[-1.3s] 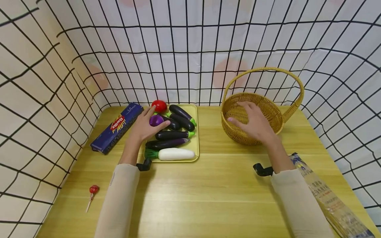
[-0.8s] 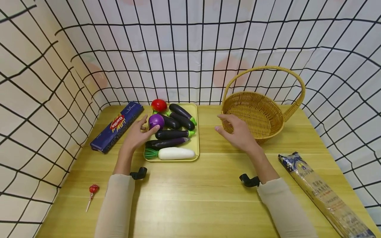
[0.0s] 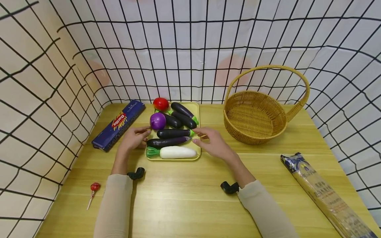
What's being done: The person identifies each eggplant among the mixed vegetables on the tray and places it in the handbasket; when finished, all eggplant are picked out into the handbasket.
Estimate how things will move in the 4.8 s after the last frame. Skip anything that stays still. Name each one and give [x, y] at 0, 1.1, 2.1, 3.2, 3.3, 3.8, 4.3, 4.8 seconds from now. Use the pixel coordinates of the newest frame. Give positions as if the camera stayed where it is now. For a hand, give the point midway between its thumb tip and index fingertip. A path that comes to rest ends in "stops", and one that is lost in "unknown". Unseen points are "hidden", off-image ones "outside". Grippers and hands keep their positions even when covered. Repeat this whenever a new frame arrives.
long dark eggplant with purple stem: [168, 142] [168, 141] [170, 141] [226, 118] [233, 117] [255, 112] [251, 109] [248, 110]
right hand: [195, 136] [183, 140] [184, 138] [240, 120] [247, 119] [267, 114] [263, 110] [261, 111]

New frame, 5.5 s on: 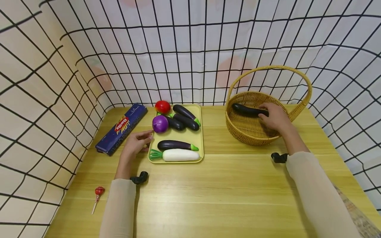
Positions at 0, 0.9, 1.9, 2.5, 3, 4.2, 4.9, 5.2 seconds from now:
dark eggplant with green stem: [177, 145] [177, 145] [177, 145] [177, 145] [177, 145] [178, 140] [204, 128] [222, 123]
right hand: [260, 111] [233, 117] [200, 132] [192, 138] [187, 141] [187, 139] [212, 127] [229, 124]

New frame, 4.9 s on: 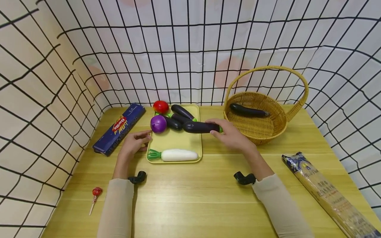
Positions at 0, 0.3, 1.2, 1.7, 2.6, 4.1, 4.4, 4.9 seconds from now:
dark eggplant with green stem: [203, 128] [220, 122] [255, 117] [248, 117] stops
right hand: [210, 127] [227, 124] [260, 118] [254, 117] [253, 116] [198, 126] [192, 126] [183, 126]

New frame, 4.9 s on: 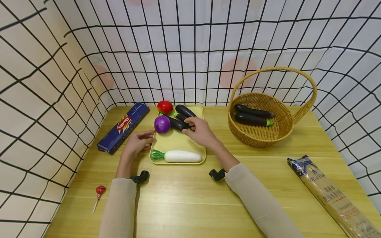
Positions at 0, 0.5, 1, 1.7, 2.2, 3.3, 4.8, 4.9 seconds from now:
dark eggplant with green stem: [177, 124] [176, 123] [173, 123] [181, 118] [202, 113] [257, 121] [256, 127] [256, 127]
right hand: [187, 126] [182, 124] [181, 127] [192, 122] [214, 117] [270, 123] [263, 118] [259, 117]

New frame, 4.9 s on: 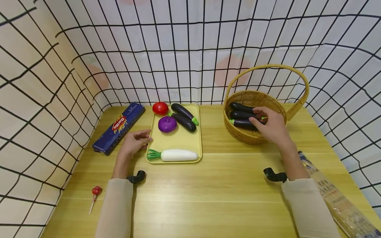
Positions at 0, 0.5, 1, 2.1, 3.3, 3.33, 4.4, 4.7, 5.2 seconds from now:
dark eggplant with green stem: [183, 122] [183, 122] [183, 122] [183, 120] [187, 115] [188, 115] [241, 115] [249, 118] [249, 125]
right hand: [254, 115] [223, 120] [201, 124] [191, 123] [198, 120] [198, 119] [253, 118] [263, 120] [261, 127]

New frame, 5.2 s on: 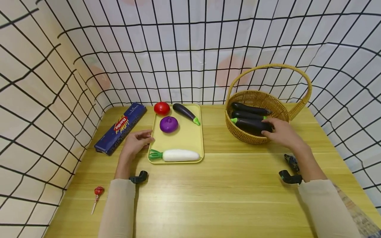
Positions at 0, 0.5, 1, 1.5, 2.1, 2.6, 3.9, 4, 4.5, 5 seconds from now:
dark eggplant with green stem: [186, 112] [186, 112] [186, 112] [186, 112] [186, 112] [186, 112] [185, 113] [186, 113] [195, 112] [223, 112]
right hand: [264, 127] [262, 125] [247, 120] [216, 120] [203, 120] [197, 118] [194, 116] [196, 116] [207, 114] [235, 115]

